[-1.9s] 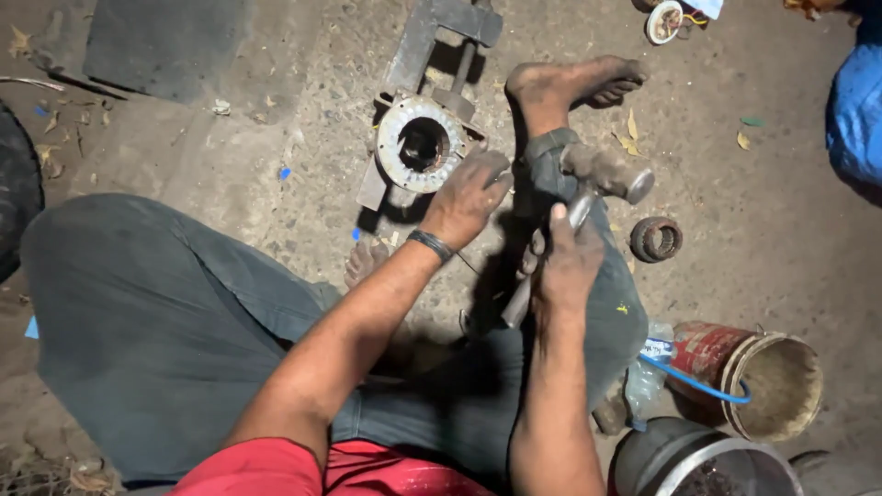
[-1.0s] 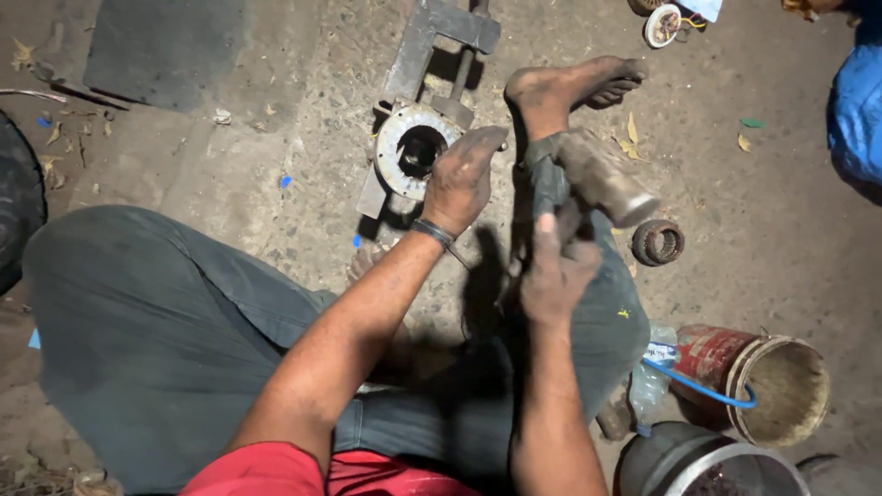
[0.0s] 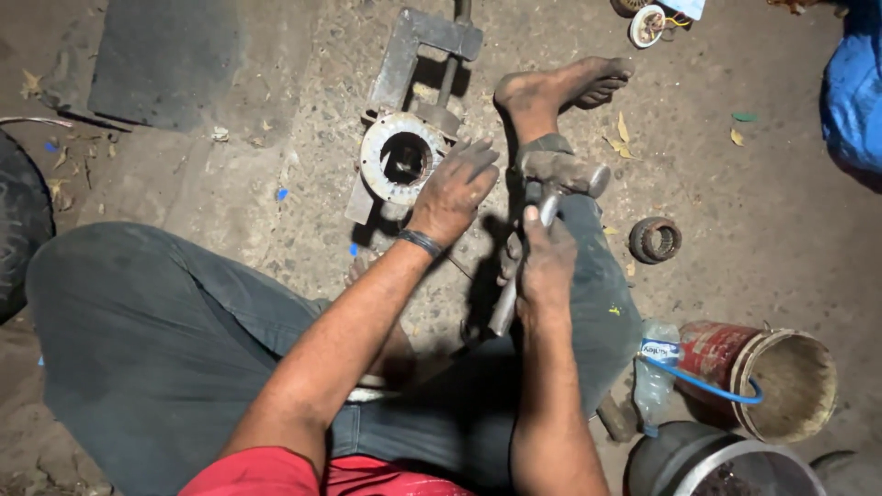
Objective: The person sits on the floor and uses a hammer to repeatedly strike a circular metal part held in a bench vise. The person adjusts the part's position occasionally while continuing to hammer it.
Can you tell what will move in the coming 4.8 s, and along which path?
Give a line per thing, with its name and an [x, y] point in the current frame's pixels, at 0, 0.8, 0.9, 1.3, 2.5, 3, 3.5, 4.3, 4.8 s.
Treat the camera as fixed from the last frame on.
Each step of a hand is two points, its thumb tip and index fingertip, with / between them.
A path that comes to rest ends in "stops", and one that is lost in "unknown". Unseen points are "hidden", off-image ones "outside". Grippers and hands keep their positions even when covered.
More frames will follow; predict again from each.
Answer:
steel-handled hammer: [550, 204] [671, 240] [746, 271] [778, 293] outside outside outside outside outside
short metal punch: hidden hidden [648, 212] hidden outside [877, 297] [850, 315] [845, 264] [823, 295]
left hand: [477, 183]/[493, 172] [593, 206]/[627, 180] [626, 218]/[664, 194] [686, 239]/[707, 212] outside outside/[880, 303] [825, 329]/[854, 309] [861, 275]/[855, 266] [799, 310]/[839, 289]
right hand: [533, 207]/[522, 225] [653, 273]/[653, 268] [716, 291]/[704, 291] [772, 324]/[757, 334] outside outside outside outside outside

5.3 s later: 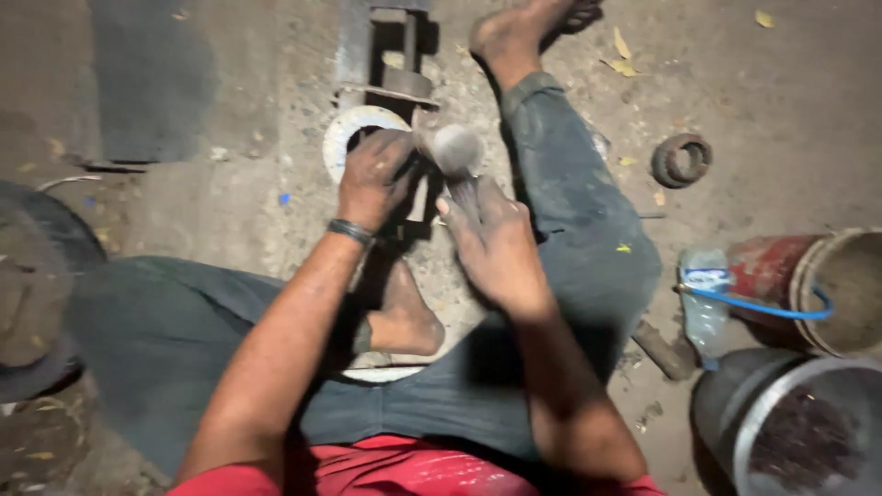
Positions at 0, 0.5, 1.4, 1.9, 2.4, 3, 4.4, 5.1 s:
steel-handled hammer: [456, 174] [531, 153] [452, 168] [514, 152] [499, 154] [534, 181] [521, 150] [520, 144]
short metal punch: [386, 125] [356, 108] [353, 97] [351, 91] [379, 105] [419, 124] [405, 138] [294, 58]
left hand: [416, 165]/[416, 138] [381, 116]/[378, 112] [415, 162]/[416, 133] [370, 99]/[373, 101] [389, 120]/[385, 112] [412, 147]/[412, 117] [391, 149]/[398, 118] [324, 82]/[326, 71]
right hand: [450, 211]/[464, 196] [512, 169]/[503, 188] [444, 198]/[464, 188] [496, 167]/[491, 188] [479, 174]/[484, 189] [484, 196]/[515, 168] [499, 169]/[498, 193] [500, 162]/[498, 186]

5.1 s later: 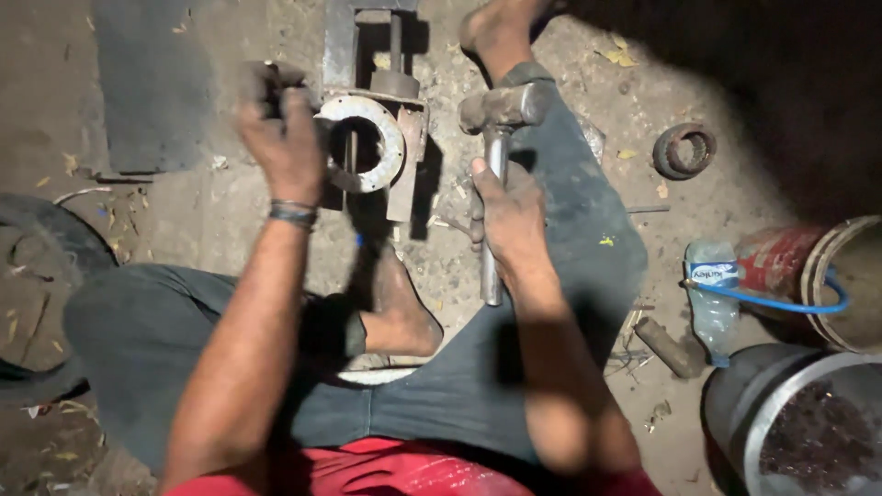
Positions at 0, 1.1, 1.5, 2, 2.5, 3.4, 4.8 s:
steel-handled hammer: [498, 143] [456, 123] [440, 106] [471, 92] [436, 131] [433, 96] hidden
left hand: [301, 93]/[303, 82] [345, 124]/[322, 106] [351, 121]/[328, 104] [351, 125]/[332, 111] [331, 101]/[305, 89] [392, 220]/[384, 203] [399, 297]/[400, 279]
right hand: [478, 162]/[478, 186] [419, 158]/[438, 165] [424, 150]/[442, 137] [445, 138]/[460, 144] [422, 139]/[429, 161] [415, 108]/[421, 104] [354, 137]/[370, 138]

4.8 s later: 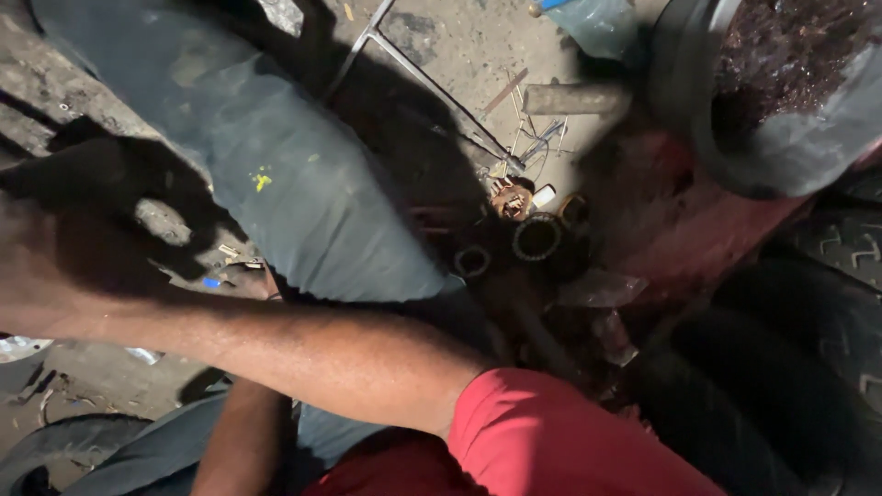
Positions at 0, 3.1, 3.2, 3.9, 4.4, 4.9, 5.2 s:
long thin metal rod: hidden hidden hidden [385, 51] [175, 336] [90, 342] [175, 305]
left hand: [304, 287]/[290, 270] [231, 307]/[220, 296] [237, 315]/[226, 311] [245, 352]/[226, 331] [181, 362]/[166, 326] [83, 349]/[94, 332] [183, 305]/[165, 290]
right hand: outside/[15, 247] [376, 103]/[381, 93] [463, 101]/[469, 93] [447, 60]/[443, 40] [251, 315]/[235, 299] [387, 25]/[390, 34] [379, 47]/[379, 55]

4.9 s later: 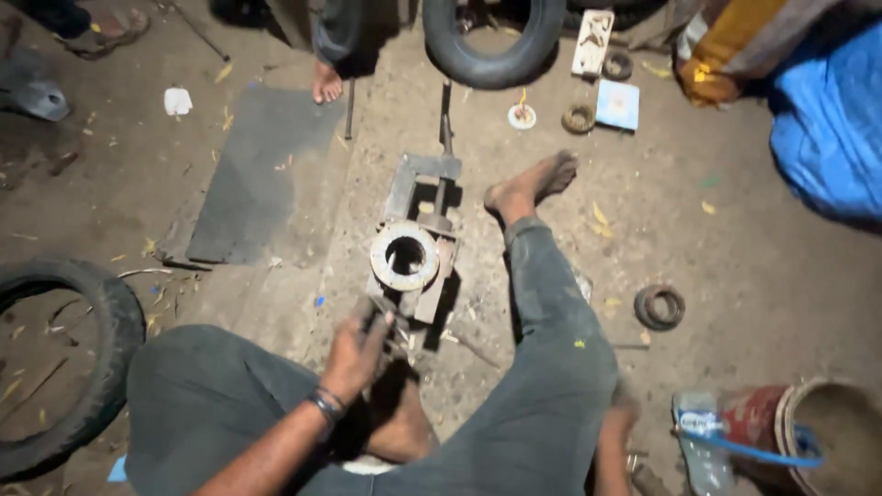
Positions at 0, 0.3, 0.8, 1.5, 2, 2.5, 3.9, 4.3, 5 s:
steel-handled hammer: hidden hidden hidden [584, 260] [510, 248] [538, 258] [505, 228] [534, 247] [522, 245]
long thin metal rod: [386, 317] [406, 347] [396, 316] [421, 216] hidden hidden hidden [400, 201] [423, 211]
left hand: [387, 317]/[388, 315] [415, 352]/[408, 337] [394, 319]/[391, 313] [414, 232]/[409, 224] unknown
right hand: [625, 375]/[619, 379] [595, 376]/[589, 378] [606, 433]/[597, 429] [568, 275]/[556, 274] [485, 258]/[482, 287] [517, 271]/[510, 272] [485, 269]/[487, 259] [523, 274]/[513, 287] [506, 269]/[505, 278]

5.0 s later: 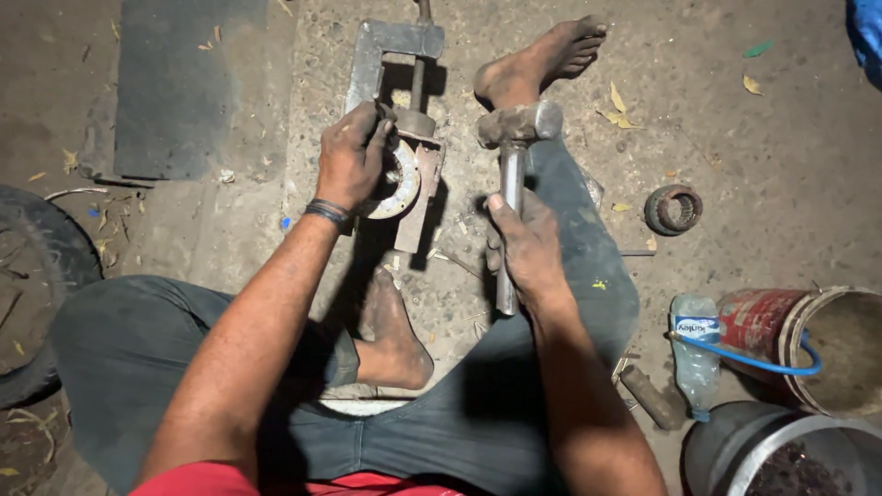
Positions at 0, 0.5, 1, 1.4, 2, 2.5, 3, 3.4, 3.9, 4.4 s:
steel-handled hammer: [513, 165] [583, 126] [449, 154] [442, 136] [539, 131] [509, 136] [522, 129] [502, 145] [521, 138] [510, 163]
long thin metal rod: [382, 118] hidden hidden hidden [350, 108] [360, 112] [393, 131] [400, 129] [398, 251] [406, 237]
left hand: [385, 123]/[385, 117] [397, 143]/[405, 119] [396, 141]/[399, 113] [394, 146]/[401, 117] [356, 108]/[356, 111] [363, 117]/[367, 117] [381, 149]/[391, 117] [392, 134]/[394, 118] [414, 265]/[413, 233] [403, 258]/[393, 248]
right hand: [493, 198]/[491, 208] [531, 200]/[516, 215] [447, 200]/[456, 203] [437, 178]/[446, 178] [516, 157]/[509, 177] [489, 169]/[488, 190] [490, 196]/[490, 211] [481, 180]/[481, 194] [504, 167]/[504, 190] [493, 181]/[497, 203]

